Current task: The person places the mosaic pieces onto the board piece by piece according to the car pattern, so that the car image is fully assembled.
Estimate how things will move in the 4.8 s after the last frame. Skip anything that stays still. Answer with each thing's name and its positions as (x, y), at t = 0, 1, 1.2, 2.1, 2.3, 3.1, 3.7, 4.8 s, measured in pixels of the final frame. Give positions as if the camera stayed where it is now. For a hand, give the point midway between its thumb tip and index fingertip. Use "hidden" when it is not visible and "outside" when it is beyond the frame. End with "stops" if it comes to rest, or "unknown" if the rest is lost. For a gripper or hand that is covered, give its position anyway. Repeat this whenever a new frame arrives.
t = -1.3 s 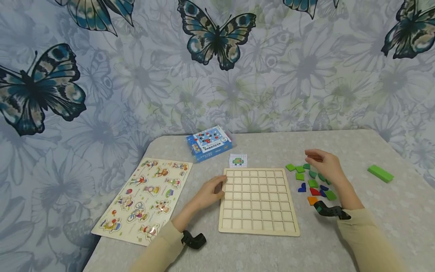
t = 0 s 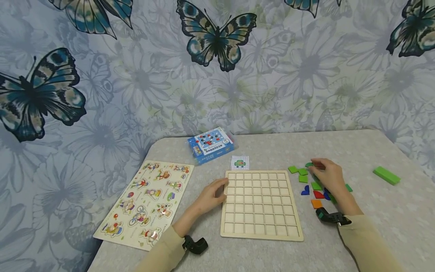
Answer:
dark green quarter-circle tile: (309, 165) (251, 176) (247, 181) (247, 190) stops
right hand: (305, 164) (247, 175) (242, 180) (242, 190) (242, 190) (251, 174) (294, 163) (296, 167)

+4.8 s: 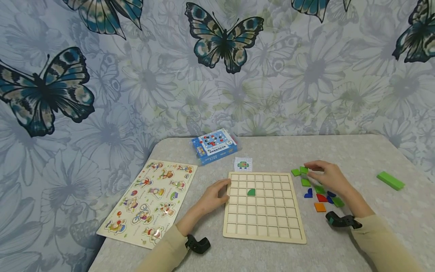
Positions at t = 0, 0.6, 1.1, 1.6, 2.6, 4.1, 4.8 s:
light green square tile: (304, 170) (277, 176) (260, 186) (260, 191) stops
dark green quarter-circle tile: (333, 176) (333, 176) (333, 176) (333, 176) (333, 176) (330, 173) (276, 186)
right hand: (300, 170) (274, 176) (257, 185) (255, 190) (265, 176) (323, 170) (270, 184)

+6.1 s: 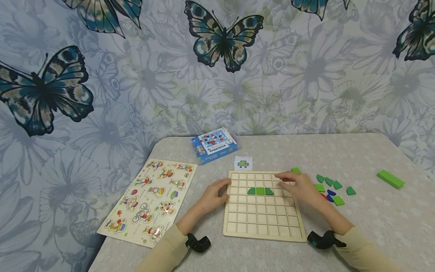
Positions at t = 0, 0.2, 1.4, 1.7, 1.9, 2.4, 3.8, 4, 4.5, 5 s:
dark green quarter-circle tile: (320, 178) (319, 177) (316, 173) (289, 172) (268, 179) (242, 195) (242, 199) stops
light green square tile: (296, 171) (296, 171) (296, 171) (296, 171) (296, 171) (296, 171) (296, 171) (296, 171) (295, 171) (265, 181)
right hand: (272, 180) (295, 168) (310, 171) (285, 171) (264, 178) (237, 194) (277, 164) (287, 165) (288, 170) (259, 181)

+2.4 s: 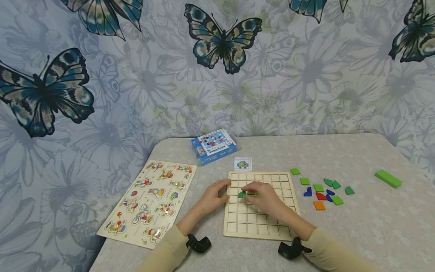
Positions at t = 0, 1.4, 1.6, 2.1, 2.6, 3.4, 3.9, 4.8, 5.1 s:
light green square tile: (295, 172) (295, 172) (295, 172) (294, 171) (264, 181) (251, 199) stops
right hand: (237, 194) (277, 164) (286, 165) (287, 170) (258, 181) (243, 199) (253, 193) (314, 204) (312, 206)

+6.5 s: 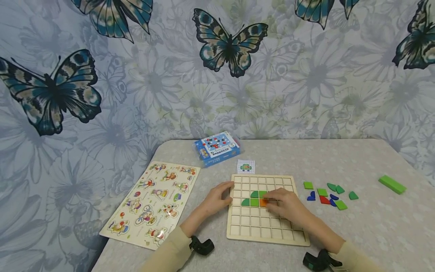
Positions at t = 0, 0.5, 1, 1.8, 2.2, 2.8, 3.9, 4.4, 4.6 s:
red quarter-circle tile: (324, 200) (324, 201) (324, 201) (281, 197) (273, 202) stops
right hand: (259, 200) (311, 193) (316, 200) (272, 197) (264, 202) (265, 201) (323, 187) stops

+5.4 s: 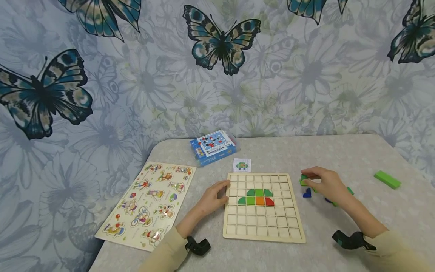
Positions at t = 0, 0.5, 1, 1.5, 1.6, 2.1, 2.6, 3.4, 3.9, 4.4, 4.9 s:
dark green quarter-circle tile: (304, 178) (278, 199) stops
dark green quarter-circle tile: (337, 188) (337, 188) (337, 188) (337, 188) (337, 188) (337, 188) (338, 187) (250, 201) (242, 208) stops
right hand: (297, 178) (270, 199) (269, 201) (280, 193) (293, 187) (329, 186) (330, 187) (244, 201) (234, 210) (234, 210) (277, 174)

